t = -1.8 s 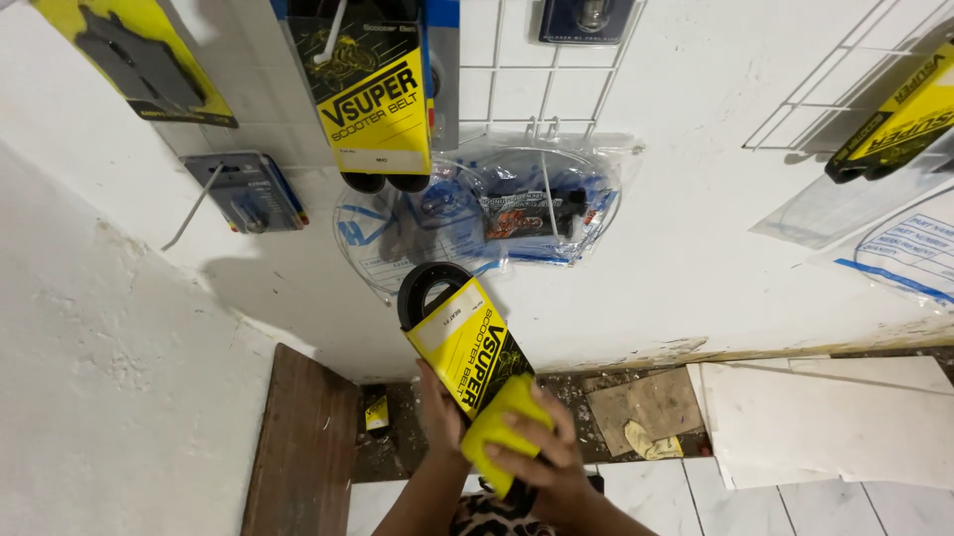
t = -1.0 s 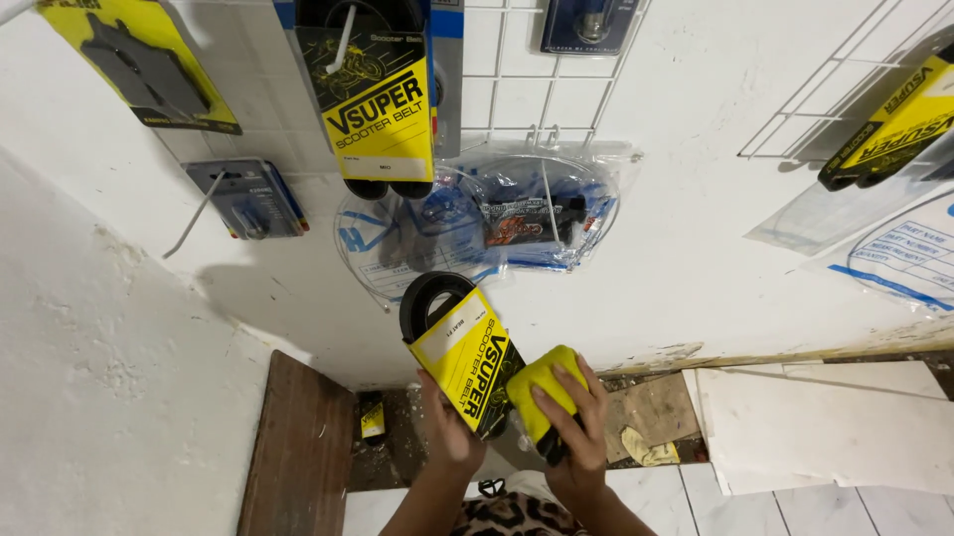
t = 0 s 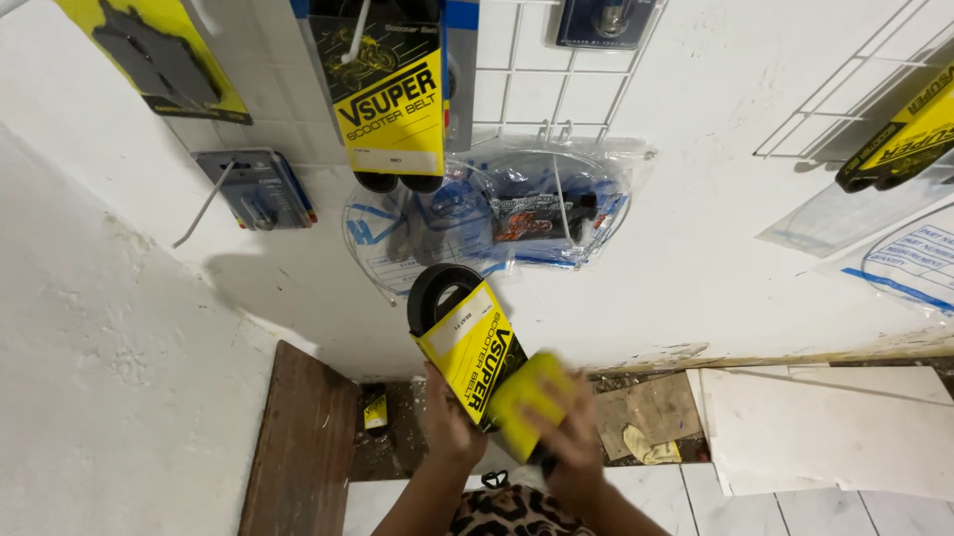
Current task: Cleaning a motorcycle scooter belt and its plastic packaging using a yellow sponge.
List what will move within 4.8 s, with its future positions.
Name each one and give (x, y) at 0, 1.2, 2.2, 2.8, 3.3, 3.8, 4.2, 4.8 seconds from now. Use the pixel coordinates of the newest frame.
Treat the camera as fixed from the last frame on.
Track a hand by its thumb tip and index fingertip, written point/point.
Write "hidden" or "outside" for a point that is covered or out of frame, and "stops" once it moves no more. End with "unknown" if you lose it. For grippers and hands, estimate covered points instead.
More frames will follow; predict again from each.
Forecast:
black scooter belt in yellow VSuper sleeve: (470, 350) (479, 358) (491, 368) (499, 369) (500, 370) (514, 384) (515, 392) (513, 418)
yellow sponge with black edge: (532, 406) (558, 383) (537, 388) (503, 427) (521, 389) (557, 357) (539, 376) (583, 338)
left hand: (439, 380)/(458, 360) (463, 384)/(479, 365) (479, 395)/(465, 373) (495, 407)/(467, 383) (474, 403)/(481, 365) (477, 400)/(518, 399) (484, 401)/(517, 407) (511, 432)/(510, 391)
right hand: (503, 429)/(518, 406) (509, 408)/(529, 388) (500, 407)/(517, 389) (481, 432)/(493, 424) (487, 419)/(503, 397) (516, 390)/(535, 359) (498, 421)/(518, 388) (593, 363)/(581, 339)

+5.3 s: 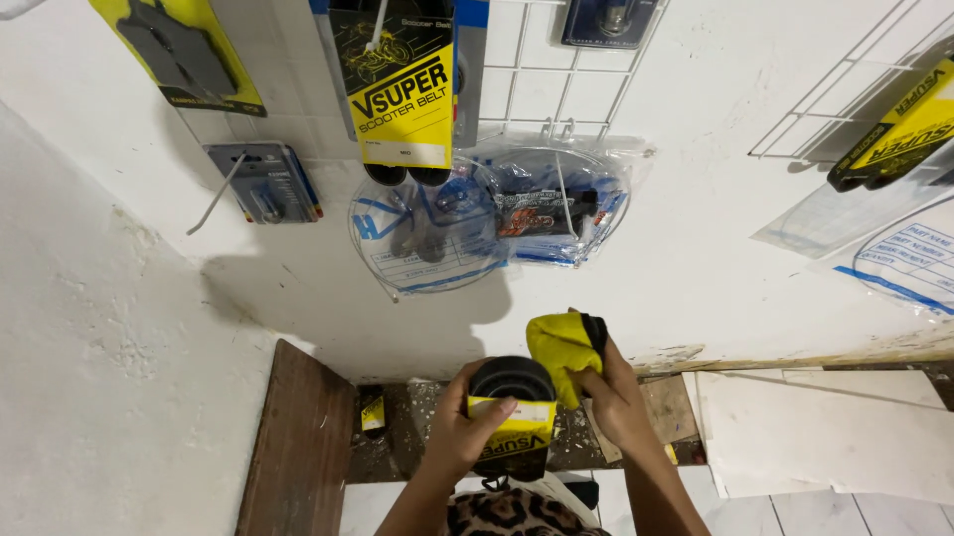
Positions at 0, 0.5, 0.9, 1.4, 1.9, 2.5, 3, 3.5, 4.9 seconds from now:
black scooter belt in yellow VSuper sleeve: (511, 421) (516, 427) (515, 423) (523, 424) (522, 438) (522, 473) (530, 481) (527, 465) (378, 347)
yellow sponge with black edge: (565, 351) (553, 355) (556, 350) (533, 349) (526, 342) (519, 380) (518, 383) (515, 379) (475, 377)
left hand: (511, 406)/(508, 370) (507, 403)/(512, 379) (506, 395)/(513, 383) (513, 390)/(521, 391) (519, 400)/(513, 386) (502, 429)/(515, 416) (484, 438)/(519, 448) (489, 413)/(524, 415) (287, 349)/(396, 294)
right hand: (577, 373)/(570, 317) (570, 383)/(558, 325) (568, 374)/(581, 309) (539, 392)/(528, 380) (545, 373)/(526, 350) (540, 411)/(514, 398) (544, 399)/(540, 405) (544, 392)/(539, 398) (484, 398)/(470, 395)

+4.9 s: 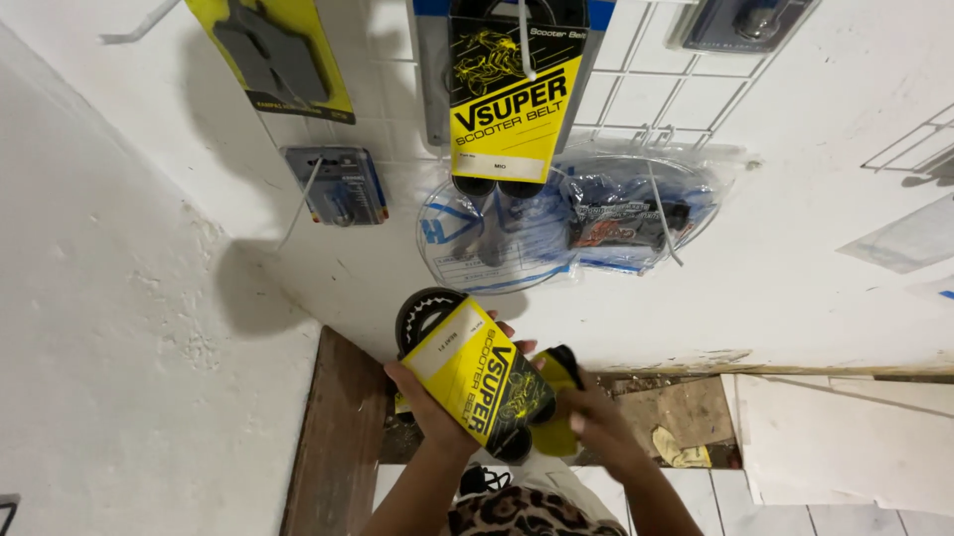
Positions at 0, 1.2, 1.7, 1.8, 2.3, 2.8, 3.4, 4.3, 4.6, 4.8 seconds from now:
black scooter belt in yellow VSuper sleeve: (471, 372) (575, 354) (611, 378) (610, 383) (641, 398) (648, 418) (661, 431) (614, 451) (601, 453) (616, 447)
yellow sponge with black edge: (556, 399) (625, 360) (658, 362) (673, 367) (686, 398) (689, 400) (672, 407) (640, 408) (636, 377) (644, 354)
left hand: (382, 371)/(487, 315) (498, 342)/(576, 303) (530, 363)/(604, 318) (531, 371)/(594, 330) (556, 383)/(623, 313) (576, 396)/(634, 349) (605, 403)/(645, 345) (565, 408)/(594, 356) (557, 408)/(579, 363) (606, 428)/(604, 403)
right hand: (568, 423)/(548, 415) (629, 407)/(613, 359) (652, 366)/(628, 344) (679, 363)/(647, 347) (695, 485)/(669, 413) (692, 450)/(678, 419) (674, 445)/(663, 421) (650, 437)/(642, 419) (646, 407)/(637, 394) (642, 387)/(633, 378)

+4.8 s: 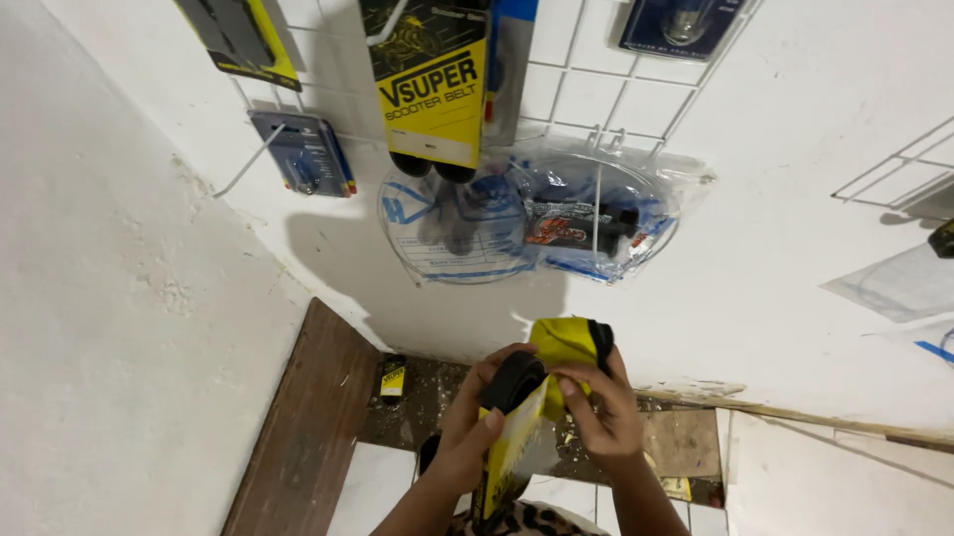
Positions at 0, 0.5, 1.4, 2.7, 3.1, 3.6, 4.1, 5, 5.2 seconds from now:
black scooter belt in yellow VSuper sleeve: (510, 432) (522, 427) (491, 398) (481, 385) (484, 388) hidden hidden (487, 372) (505, 393)
yellow sponge with black edge: (569, 353) (563, 342) (543, 291) (604, 388) (499, 406) (495, 399) (481, 412) (482, 423) (518, 378)
left hand: (499, 411)/(512, 390) (544, 423)/(541, 395) (501, 376)/(516, 339) (454, 371)/(479, 371) (438, 373)/(489, 374) unknown
right hand: (562, 385)/(554, 374) (555, 385)/(551, 361) (534, 329)/(532, 312) (579, 402)/(633, 385) (497, 435)/(481, 418) (477, 428)/(473, 428) (453, 448)/(456, 453) (463, 449)/(464, 445) (494, 407)/(485, 399)

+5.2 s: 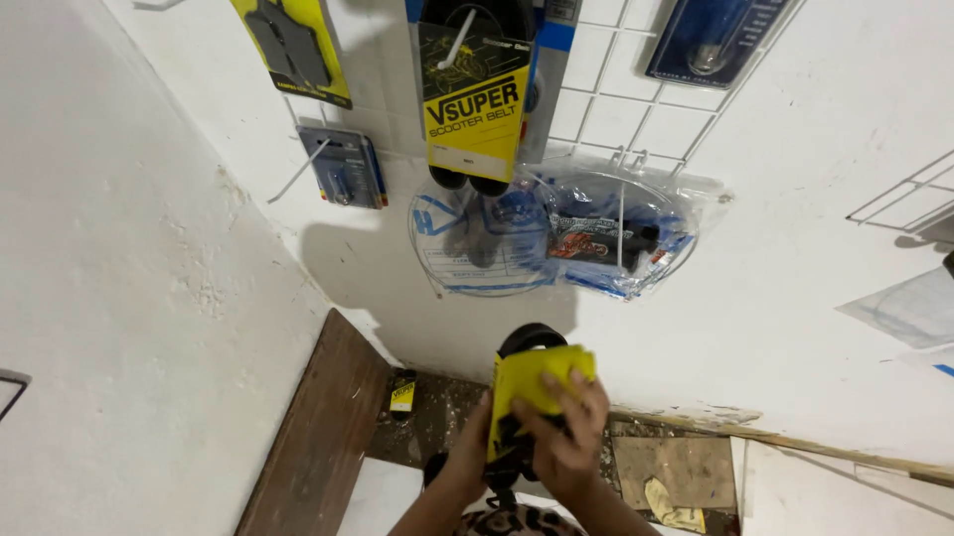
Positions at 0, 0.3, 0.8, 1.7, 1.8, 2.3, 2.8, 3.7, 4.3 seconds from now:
black scooter belt in yellow VSuper sleeve: (525, 405) (520, 406) (526, 419) (490, 413) (475, 399) (429, 377) (401, 360) (393, 361) (377, 377)
yellow sponge with black edge: (543, 387) (524, 406) (524, 404) (516, 370) (457, 405) (449, 333) (404, 326) (325, 341) (351, 319)
left hand: (480, 396)/(513, 395) (486, 403)/(520, 399) (496, 422)/(524, 430) (451, 403)/(494, 406) (433, 389)/(476, 386) (393, 357)/(435, 383) (370, 347)/(404, 363) (348, 371)/(370, 367) (349, 379)/(376, 380)
right hand: (518, 416)/(511, 407) (497, 435)/(495, 433) (497, 428)/(499, 424) (511, 399)/(496, 391) (444, 426)/(453, 413) (418, 352)/(418, 346) (378, 341)/(374, 335) (304, 347)/(296, 337) (322, 345)/(310, 321)

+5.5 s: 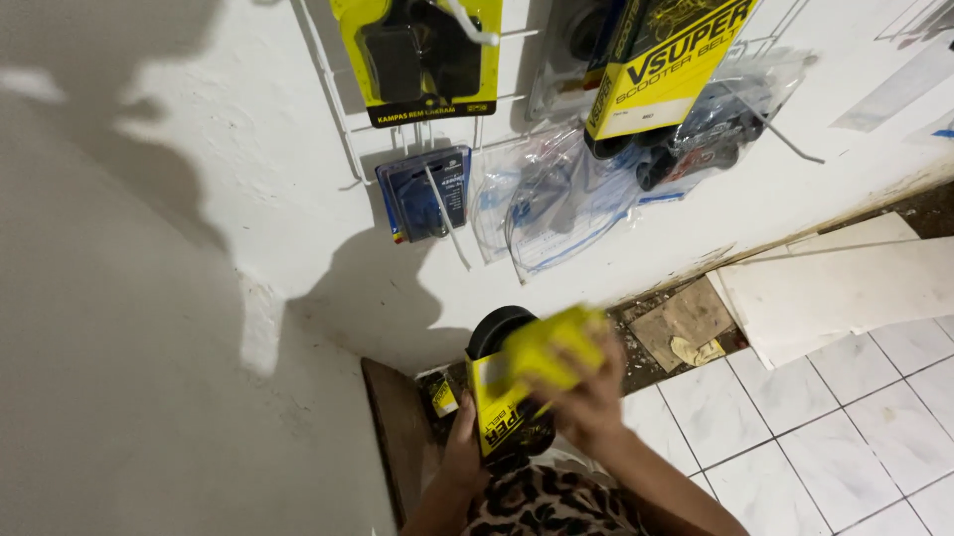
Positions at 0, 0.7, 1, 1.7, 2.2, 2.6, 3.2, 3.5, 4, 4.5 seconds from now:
black scooter belt in yellow VSuper sleeve: (507, 384) (504, 381) (501, 380) (478, 369) (458, 364) (451, 364) (445, 365) (446, 364) (487, 382) (491, 384)
yellow sponge with black edge: (553, 356) (534, 380) (501, 435) (501, 449) (516, 424) (506, 438) (524, 410) (547, 393) (560, 413) (522, 455)
left hand: (490, 425)/(489, 386) (458, 392)/(502, 378) (451, 391)/(506, 379) (434, 389)/(484, 366) (425, 396)/(455, 364) (458, 414)/(424, 378) (406, 399)/(447, 360) (458, 405)/(430, 362) (449, 383)/(481, 372) (469, 371)/(505, 368)
right hand: (511, 381)/(508, 384) (525, 422)/(509, 404) (487, 471)/(482, 460) (496, 477)/(493, 468) (513, 468)/(496, 455) (503, 476)/(491, 466) (517, 445)/(503, 434) (542, 413)/(527, 404) (566, 434)/(563, 409) (511, 484)/(504, 477)

